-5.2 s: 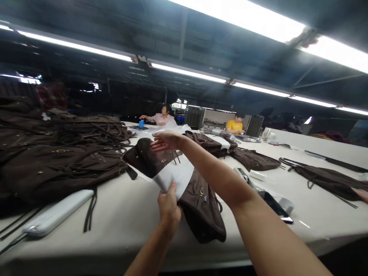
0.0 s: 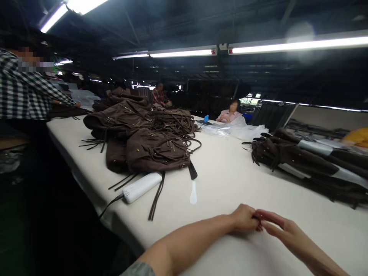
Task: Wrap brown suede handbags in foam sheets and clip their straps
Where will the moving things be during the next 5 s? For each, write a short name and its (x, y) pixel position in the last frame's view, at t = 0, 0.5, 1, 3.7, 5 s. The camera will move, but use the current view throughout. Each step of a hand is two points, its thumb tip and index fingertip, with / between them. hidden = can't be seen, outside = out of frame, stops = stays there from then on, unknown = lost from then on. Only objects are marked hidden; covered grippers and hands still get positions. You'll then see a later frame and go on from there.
brown suede handbag with buckles: (156, 151) (156, 151) (155, 147) (205, 174) (219, 193)
left hand: (257, 223)/(266, 229) (180, 176)/(186, 166) (168, 147)/(166, 147) (183, 175)/(189, 178) (270, 249)/(265, 229)
right hand: (262, 220)/(256, 212) (264, 255)/(256, 249) (237, 237)/(233, 223) (278, 233)/(275, 228) unknown

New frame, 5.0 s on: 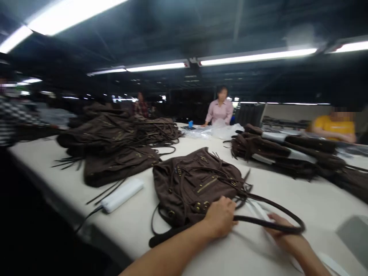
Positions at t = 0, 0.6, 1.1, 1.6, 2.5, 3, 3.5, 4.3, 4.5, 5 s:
brown suede handbag with buckles: (195, 186) (204, 186) (187, 181) (197, 183) (199, 185) (195, 184) (198, 187) (189, 171) (199, 173) (192, 174)
white plastic strap clip: hidden hidden (321, 247) (279, 235) (291, 239) (276, 245) (293, 247) (276, 223) (279, 233) (264, 227)
left hand: (240, 224)/(237, 209) (240, 220)/(243, 219) (228, 190)/(226, 191) (223, 180)/(224, 178) (186, 180)/(181, 175) (257, 205)/(258, 200) (279, 235)/(281, 221) (222, 188)/(219, 187) (248, 220)/(244, 213) (243, 207)/(246, 215)

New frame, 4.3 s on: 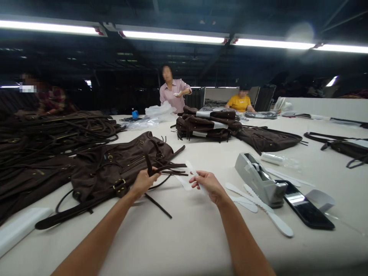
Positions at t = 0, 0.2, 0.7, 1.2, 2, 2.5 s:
brown suede handbag with buckles: (118, 169) (120, 167) (111, 171) (111, 169) stops
white plastic strap clip: (199, 181) (199, 187) (191, 189) (180, 185) (184, 180) (168, 180)
left hand: (160, 172)/(159, 172) (174, 190)/(175, 185) (168, 182)/(174, 186) (169, 183)/(175, 194) (166, 182)/(167, 196) (169, 183)/(169, 191)
right hand: (194, 176)/(191, 175) (190, 174)/(188, 179) (186, 181)/(188, 184) (172, 184)/(175, 191) (175, 182)/(178, 179) (169, 183)/(172, 185)

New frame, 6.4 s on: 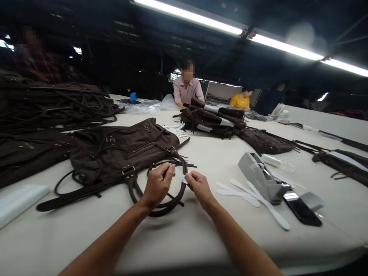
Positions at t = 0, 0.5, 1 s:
white plastic strap clip: (183, 179) (181, 175) (177, 166)
left hand: (174, 166)/(171, 176) (169, 161)/(168, 173) (184, 210)/(182, 199)
right hand: (186, 173)/(191, 182) (185, 173)/(188, 185) (187, 173)/(183, 168)

